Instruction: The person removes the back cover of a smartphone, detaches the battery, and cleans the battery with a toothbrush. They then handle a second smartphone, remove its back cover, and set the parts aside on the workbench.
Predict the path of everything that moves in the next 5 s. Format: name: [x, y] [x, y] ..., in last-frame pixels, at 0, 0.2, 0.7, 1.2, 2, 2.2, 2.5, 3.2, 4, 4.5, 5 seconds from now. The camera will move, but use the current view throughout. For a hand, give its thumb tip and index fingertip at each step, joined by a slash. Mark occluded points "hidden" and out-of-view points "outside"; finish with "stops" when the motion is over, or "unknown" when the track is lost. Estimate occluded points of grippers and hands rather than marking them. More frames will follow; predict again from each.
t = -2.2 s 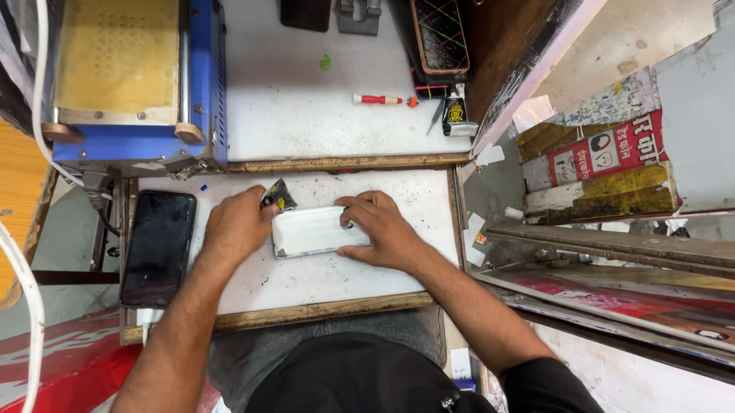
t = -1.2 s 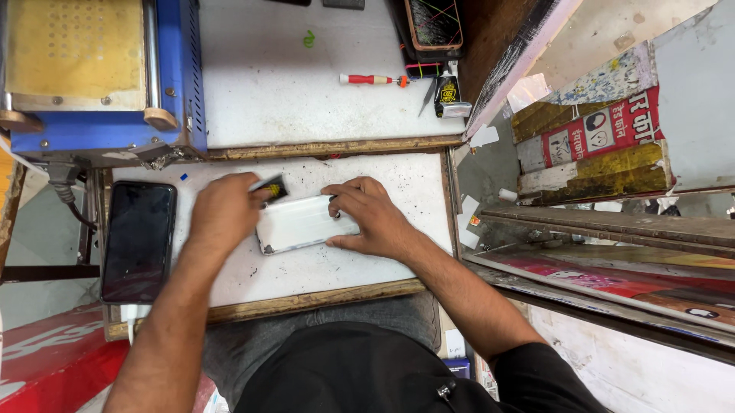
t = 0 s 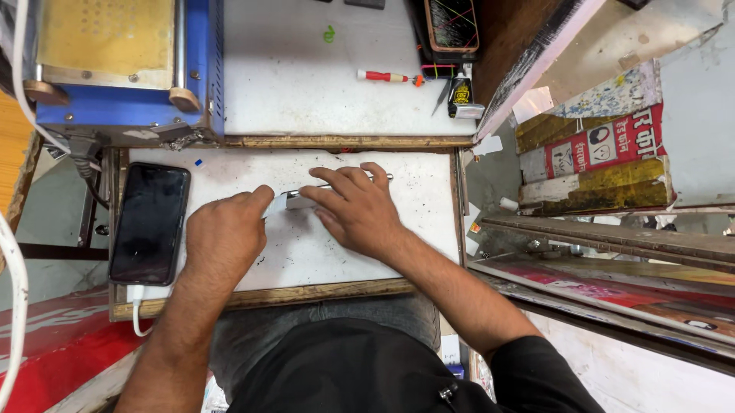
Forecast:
black printed pry card: [276, 205] [275, 198] [284, 200] [273, 202] [278, 205] [282, 210] [283, 209] [273, 215] [255, 214] [261, 218] [268, 201]
left hand: [256, 211]/[260, 205] [266, 208]/[270, 193] [265, 202]/[271, 196] [270, 208]/[272, 197] [268, 213]/[270, 203] [272, 223]/[274, 211] [269, 216]/[275, 210] [273, 222]/[272, 205] [253, 221]/[246, 215] [279, 215]/[270, 206] [285, 212]/[276, 203]
right hand: [321, 215]/[305, 191] [315, 218]/[298, 192] [313, 225]/[303, 195] [306, 217]/[302, 193] [314, 200]/[304, 192] [318, 206]/[306, 195] [315, 207]/[306, 201] [311, 207]/[306, 199] [316, 210]/[307, 205] [313, 210]/[304, 202] [301, 217]/[288, 197]

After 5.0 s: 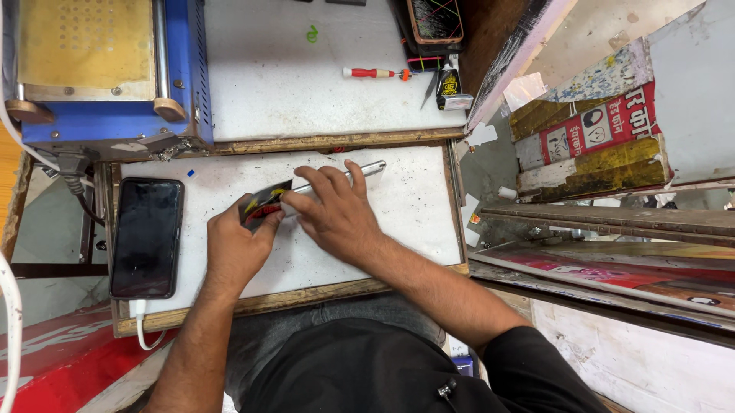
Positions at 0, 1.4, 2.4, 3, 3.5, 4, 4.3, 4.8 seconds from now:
black printed pry card: [264, 202] [279, 166] [279, 179] [265, 201] [276, 207] [304, 214] [309, 214] [299, 219]
smartphone body: [333, 182] [313, 169] [326, 169] [336, 172] [336, 174] [341, 177] [344, 173] [349, 188]
phone back cover, grey inside: hidden [317, 183] [331, 181] [340, 191] [343, 193] [349, 195] [350, 193] [356, 190]
left hand: [282, 212]/[273, 204] [288, 175]/[275, 163] [310, 175]/[301, 169] [304, 195]/[297, 186] [302, 204]/[294, 200] [318, 211]/[316, 204] [318, 213]/[318, 203] [313, 210]/[304, 201]
right hand: [299, 216]/[284, 197] [292, 189]/[324, 157] [301, 187]/[338, 158] [336, 170]/[350, 173] [355, 182]/[356, 179] [360, 184]/[360, 182] [363, 181]/[363, 178] [389, 162]/[368, 163]

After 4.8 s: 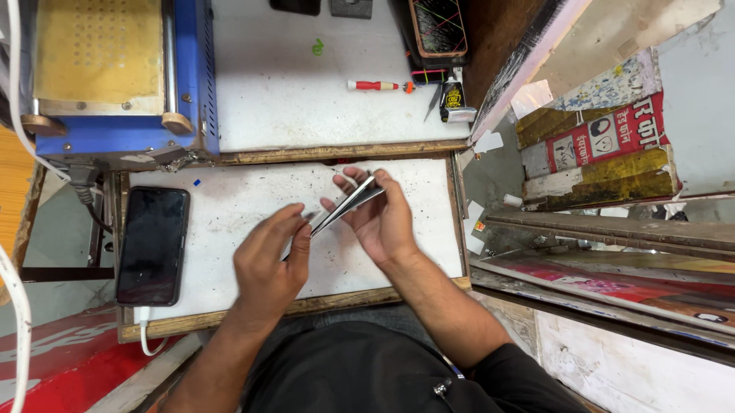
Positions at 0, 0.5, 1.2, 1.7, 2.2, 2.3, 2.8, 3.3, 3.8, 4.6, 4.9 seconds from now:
black printed pry card: [294, 235] [307, 225] [303, 213] [330, 216] [330, 220] [321, 221] [311, 228] [342, 220] [289, 232] [284, 239] [298, 207]
smartphone body: [343, 203] [348, 198] [341, 213] [353, 205] [350, 202] [349, 206] [347, 207] [350, 200] [330, 212] [333, 213] [332, 198]
phone back cover, grey inside: [350, 205] [345, 208] [340, 219] [350, 216] [350, 215] [347, 217] [346, 218] [370, 211] [331, 227] [336, 226] [324, 209]
left hand: [308, 226]/[299, 218] [313, 219]/[312, 207] [304, 222]/[299, 214] [315, 231]/[318, 214] [307, 234]/[316, 216] [306, 232]/[315, 216] [291, 245]/[299, 224] [310, 228]/[320, 213] [277, 245]/[278, 230] [287, 245]/[281, 235] [293, 212]/[296, 197]
right hand: [383, 178]/[363, 179] [364, 197]/[369, 197] [360, 204]/[366, 209] [359, 206]/[365, 205] [362, 209]/[366, 205] [361, 210]/[365, 205] [362, 214]/[367, 205] [362, 210]/[367, 201] [358, 216]/[361, 201] [362, 209]/[361, 206] [348, 216]/[341, 210]

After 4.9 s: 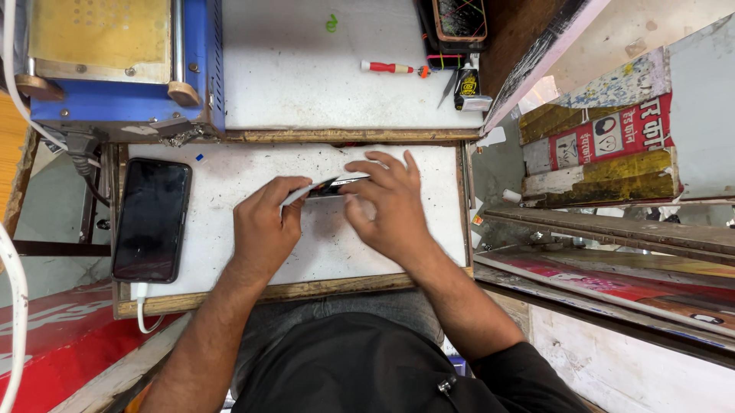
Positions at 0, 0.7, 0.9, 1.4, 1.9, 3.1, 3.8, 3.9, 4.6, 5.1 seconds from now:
black printed pry card: [305, 190] [287, 194] [286, 192] [282, 196] [269, 192] [261, 99] stops
smartphone body: [339, 184] [321, 179] [320, 183] [322, 181] [325, 180] [335, 163] [333, 187] [334, 186] [336, 199] [352, 196]
phone back cover, grey inside: [331, 195] [321, 191] [321, 197] [321, 201] [326, 211] [307, 189] [302, 184] [298, 178] [285, 204] [302, 199]
left hand: [299, 196]/[303, 181] [290, 194]/[291, 185] [286, 201]/[284, 194] [278, 203]/[277, 192] [273, 200]/[267, 191] [305, 191]/[302, 168] [303, 194]/[300, 156] [298, 189]/[297, 157] [286, 192]/[292, 168] [303, 191]/[308, 170]
right hand: [355, 202]/[348, 197] [336, 180]/[343, 184] [334, 189]/[345, 193] [331, 189]/[342, 196] [339, 212]/[349, 202] [338, 179]/[332, 166] [333, 188]/[336, 145] [335, 186]/[337, 146] [342, 187]/[336, 141] [346, 177]/[335, 156]

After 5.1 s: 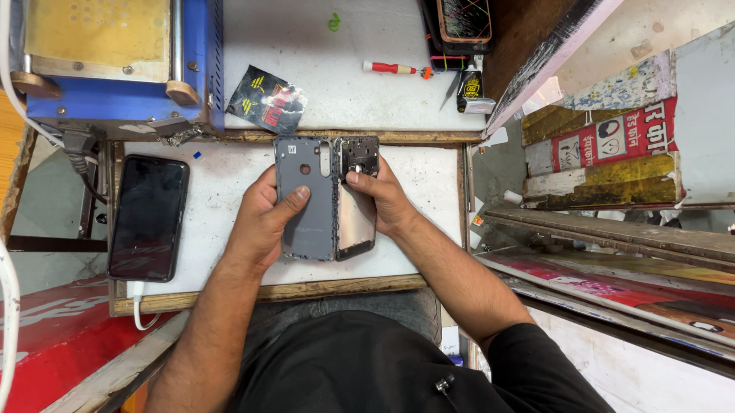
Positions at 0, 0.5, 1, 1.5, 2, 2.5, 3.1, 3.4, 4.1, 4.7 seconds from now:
smartphone body: [357, 197] [361, 204] [358, 203] [348, 201] [340, 196] [360, 236] stops
phone back cover, grey inside: [307, 198] [334, 202] [292, 188] [237, 188] [267, 169] [286, 159] [232, 154] [281, 195] [297, 195] [300, 194]
left hand: [307, 190]/[312, 168] [334, 191]/[338, 197] [292, 179]/[276, 175] [242, 180]/[211, 161] [261, 167]/[254, 165] [305, 171]/[293, 162] [257, 168]/[241, 151] [293, 205]/[287, 192] [304, 204]/[303, 194] [308, 199]/[308, 189]
right hand: [351, 177]/[340, 155] [364, 166]/[342, 166] [351, 168]/[334, 163] [331, 176]/[331, 168] [326, 175]/[341, 149] [323, 184]/[326, 177] [305, 258]/[320, 258] [322, 200]/[317, 185] [325, 188]/[325, 191] [326, 184]/[328, 187]

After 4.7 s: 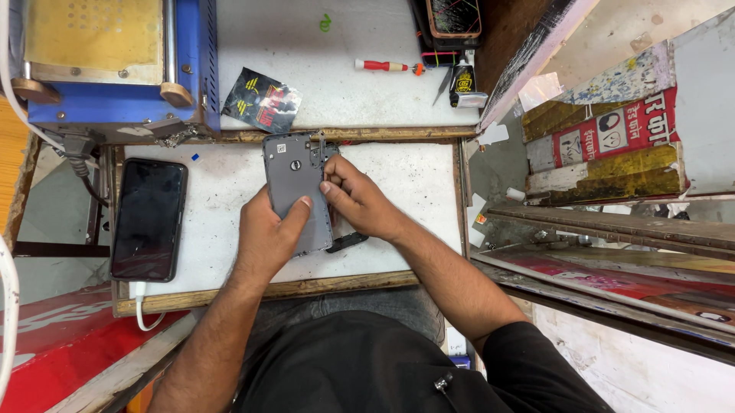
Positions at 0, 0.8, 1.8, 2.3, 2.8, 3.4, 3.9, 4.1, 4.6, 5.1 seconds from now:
phone back cover, grey inside: [299, 195] [316, 197] [318, 194] [319, 195] [310, 192] [257, 185] [306, 190] [302, 190] [297, 214] [299, 213]
left hand: [306, 201]/[306, 191] [322, 207]/[321, 200] [323, 203]/[319, 198] [325, 206]/[321, 200] [312, 203]/[306, 196] [266, 195]/[257, 189] [302, 214]/[292, 209] [298, 211]/[289, 209] [303, 225]/[301, 216] [306, 223]/[301, 217]
right hand: [324, 185]/[326, 188] [335, 167]/[336, 188] [339, 166]/[337, 186] [341, 167]/[338, 186] [328, 176]/[329, 181] [303, 266]/[321, 265] [317, 201]/[320, 196] [325, 202]/[325, 201] [326, 193]/[326, 188] [326, 192]/[329, 190]

